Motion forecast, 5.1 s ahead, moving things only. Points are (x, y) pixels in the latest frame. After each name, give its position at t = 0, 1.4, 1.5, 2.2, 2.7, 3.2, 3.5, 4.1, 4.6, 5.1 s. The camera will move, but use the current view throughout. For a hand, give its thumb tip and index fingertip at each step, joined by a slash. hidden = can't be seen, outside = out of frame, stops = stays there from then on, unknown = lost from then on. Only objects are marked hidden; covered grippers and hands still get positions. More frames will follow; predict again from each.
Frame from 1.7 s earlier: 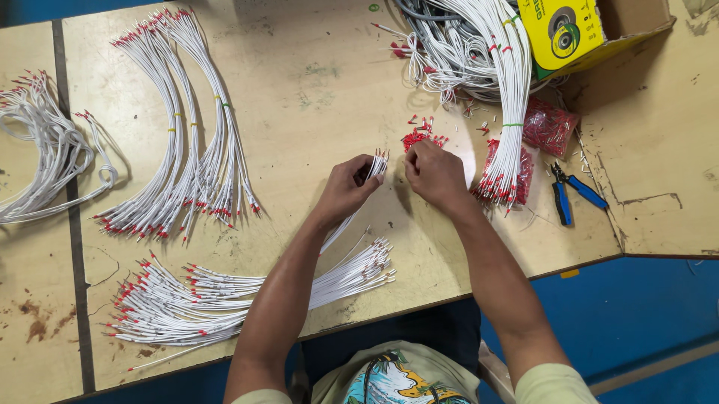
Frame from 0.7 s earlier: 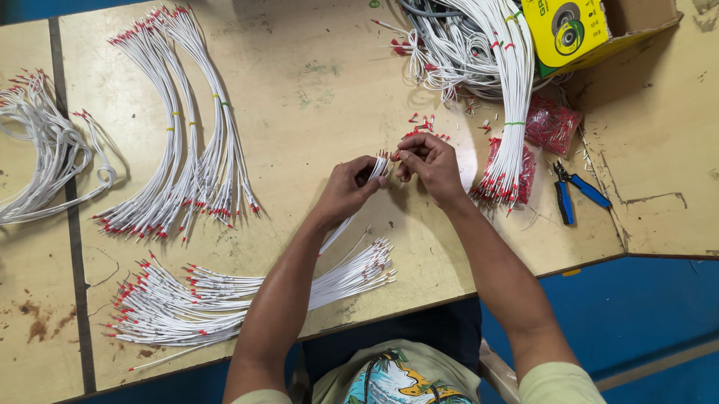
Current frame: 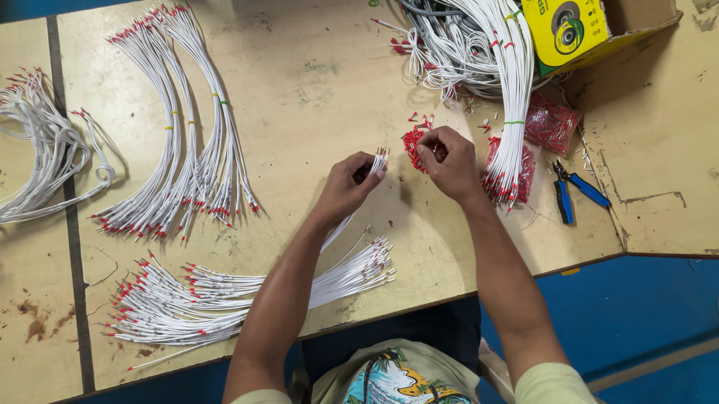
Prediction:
small red wire ferrule: hidden hidden hidden hidden hidden (407, 144) (394, 157) (395, 157) (390, 164) hidden
right hand: (418, 149)/(420, 146) (410, 146)/(403, 141) (408, 147)/(402, 141) (404, 157)/(401, 148) (414, 171)/(422, 168) (407, 151)/(407, 147) (403, 153)/(400, 148) (403, 153)/(400, 149) (397, 162)/(397, 156) (409, 165)/(415, 161)

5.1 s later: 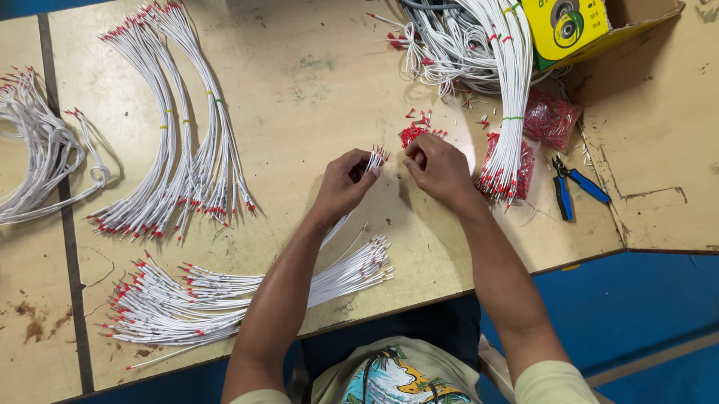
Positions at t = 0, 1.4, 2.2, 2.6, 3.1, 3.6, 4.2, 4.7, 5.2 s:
right hand: (407, 162)/(413, 157) (397, 157)/(392, 150) (410, 163)/(418, 160) (408, 162)/(415, 160) (404, 148)/(405, 147) (404, 149)/(397, 142) (395, 158)/(397, 153) (415, 156)/(419, 153) (407, 153)/(415, 153)

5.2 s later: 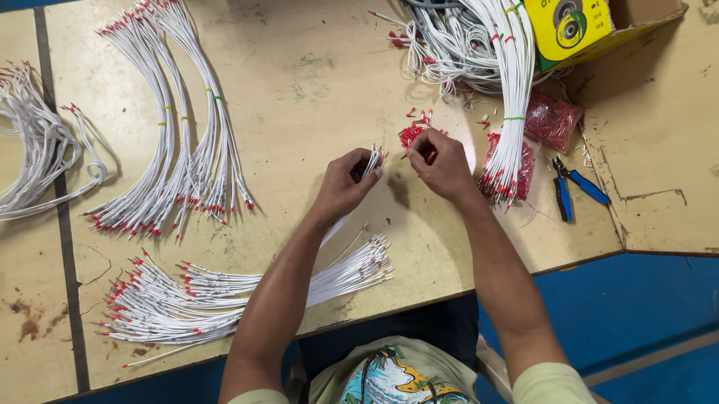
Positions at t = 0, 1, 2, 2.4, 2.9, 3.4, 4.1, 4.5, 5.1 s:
right hand: (407, 153)/(415, 153) (401, 151)/(396, 146) (405, 160)/(411, 158) (406, 149)/(409, 146) (403, 148)/(401, 143) (396, 156)/(394, 155) (419, 175)/(425, 175) (404, 148)/(402, 145) (402, 149)/(399, 146)

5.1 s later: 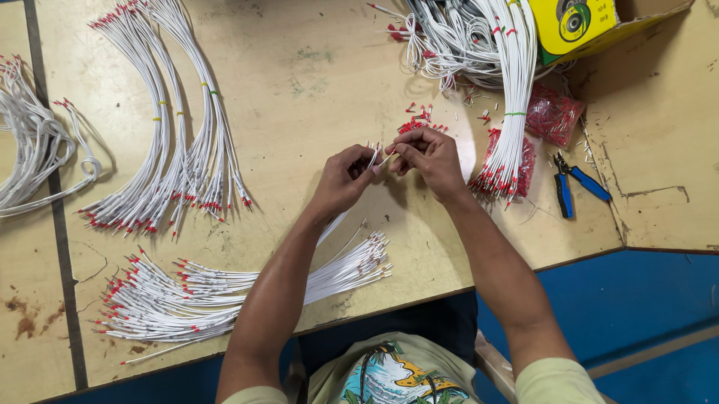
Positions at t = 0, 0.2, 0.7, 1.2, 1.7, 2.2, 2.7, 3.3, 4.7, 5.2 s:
white wire bundle with red band: (321, 237) (321, 237) (324, 236) (326, 236) (323, 235) (323, 235) (323, 235) (326, 233) (334, 227) (335, 230)
right hand: (401, 144)/(398, 141) (400, 146)/(397, 144) (403, 143)/(405, 137) (418, 179)/(427, 176) (401, 146)/(398, 141) (403, 142)/(401, 140) (394, 152)/(396, 140) (414, 182)/(420, 174) (403, 145)/(401, 137) (397, 168)/(402, 163)

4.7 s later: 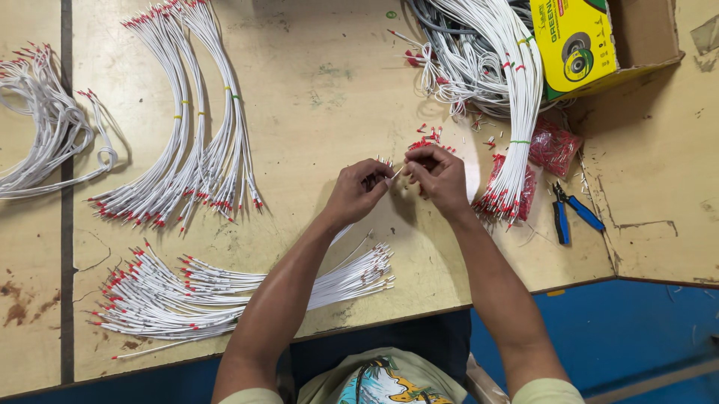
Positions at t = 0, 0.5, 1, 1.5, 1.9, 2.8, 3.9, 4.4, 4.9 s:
white wire bundle with red band: (335, 238) (336, 241) (333, 241) (332, 240) (332, 240) (308, 256) stops
left hand: (389, 182)/(389, 176) (387, 179)/(387, 173) (389, 181)/(388, 176) (389, 183)/(389, 178) (388, 183)/(388, 177) (402, 369)/(398, 362) (311, 289)/(297, 266) (314, 287)/(298, 266) (314, 297)/(298, 280)
right hand: (410, 163)/(408, 156) (403, 185)/(407, 180) (405, 163)/(403, 159) (409, 161)/(408, 157) (403, 165)/(403, 162) (406, 153)/(405, 148) (392, 173)/(389, 170) (392, 176)/(389, 172) (372, 189)/(371, 183)

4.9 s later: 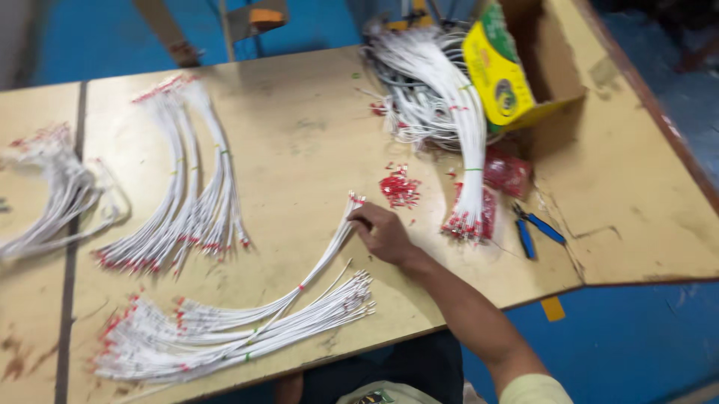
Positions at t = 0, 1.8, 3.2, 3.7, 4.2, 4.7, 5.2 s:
white wire bundle with red band: (295, 292) (297, 281) (300, 258) (134, 229) outside (133, 183) (149, 185)
left hand: (309, 338)/(293, 321) (316, 327)/(308, 327) (309, 248)/(300, 246) (131, 211)/(145, 213) outside (136, 140)/(127, 144) (157, 156)/(141, 149)
right hand: (353, 224)/(352, 218) (324, 238)/(320, 234) (372, 193)/(369, 190) (369, 199)/(365, 196) (365, 208)/(362, 204) (364, 215)/(360, 211) (361, 219)/(358, 216)

